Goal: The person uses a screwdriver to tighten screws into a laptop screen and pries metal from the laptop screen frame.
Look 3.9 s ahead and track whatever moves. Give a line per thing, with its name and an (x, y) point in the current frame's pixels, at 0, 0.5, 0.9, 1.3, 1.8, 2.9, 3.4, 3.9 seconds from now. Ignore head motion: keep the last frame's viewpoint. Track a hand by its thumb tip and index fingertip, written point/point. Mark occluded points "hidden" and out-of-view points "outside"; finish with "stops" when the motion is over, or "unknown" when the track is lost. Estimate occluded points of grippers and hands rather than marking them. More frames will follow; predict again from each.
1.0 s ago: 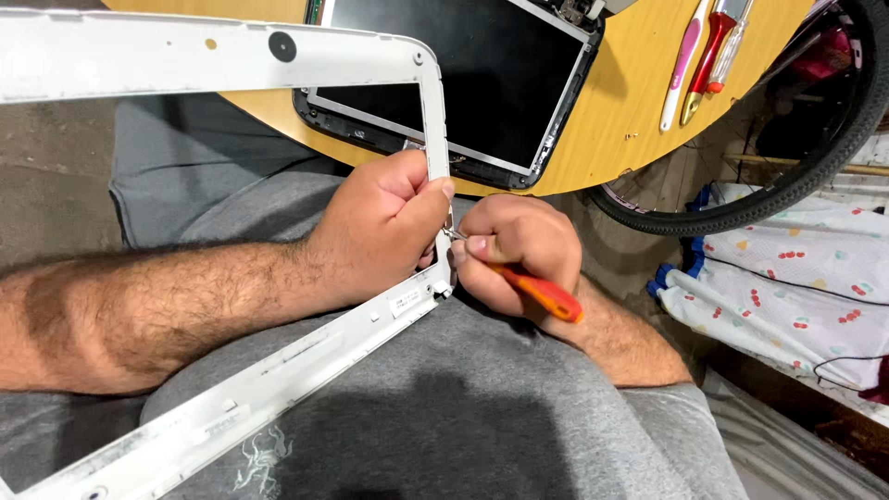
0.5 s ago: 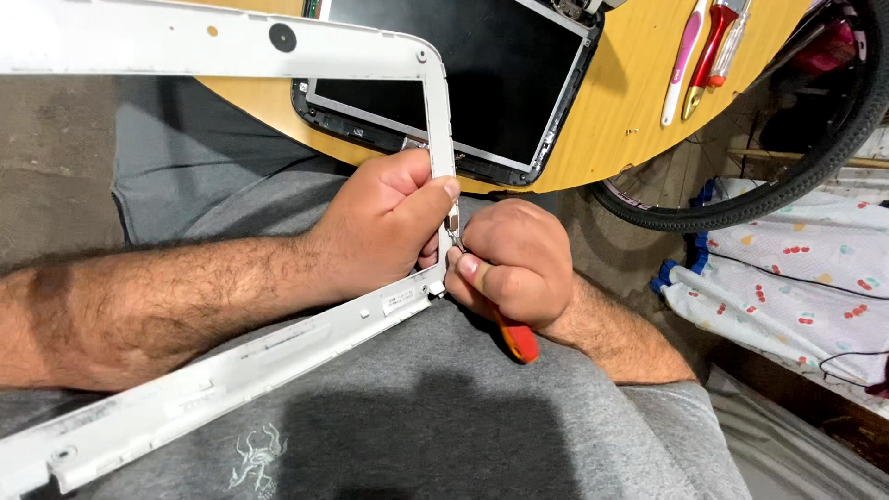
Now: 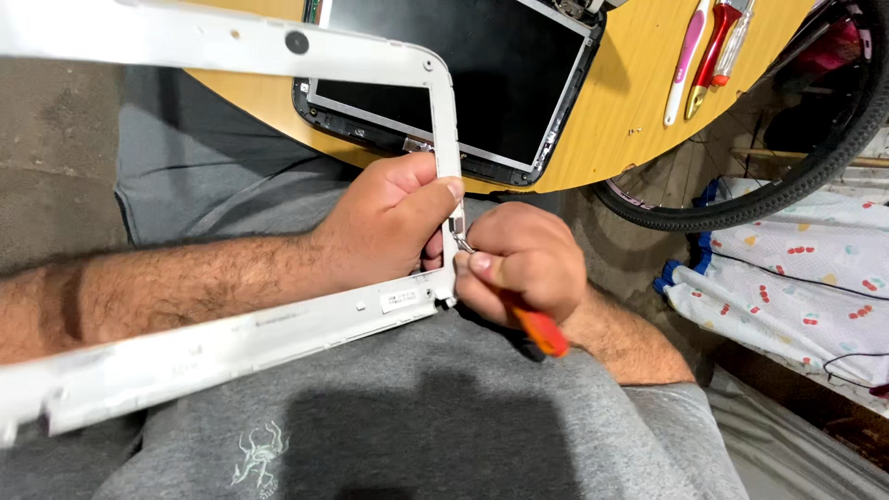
white laptop screen bezel: (229, 194) (268, 195) (259, 187) (252, 185) (239, 170) (282, 158) (299, 176) (274, 167)
red-orange screwdriver: (524, 311) (534, 292) (530, 291) (531, 295) (620, 295) (674, 12) (769, 14) (769, 14)
left hand: (460, 188)/(456, 222) (469, 200)/(456, 237) (470, 209)/(469, 241) (468, 210)/(472, 237) (465, 191)/(469, 223) (496, 166)/(498, 215) (513, 181)/(494, 217) (509, 186)/(488, 222)
right hand: (457, 258)/(475, 266) (477, 282)/(495, 282) (474, 283)/(494, 288) (474, 285)/(491, 287) (520, 276)/(545, 276) (597, 37)/outside (497, 238)/(510, 208) (502, 241)/(502, 229)

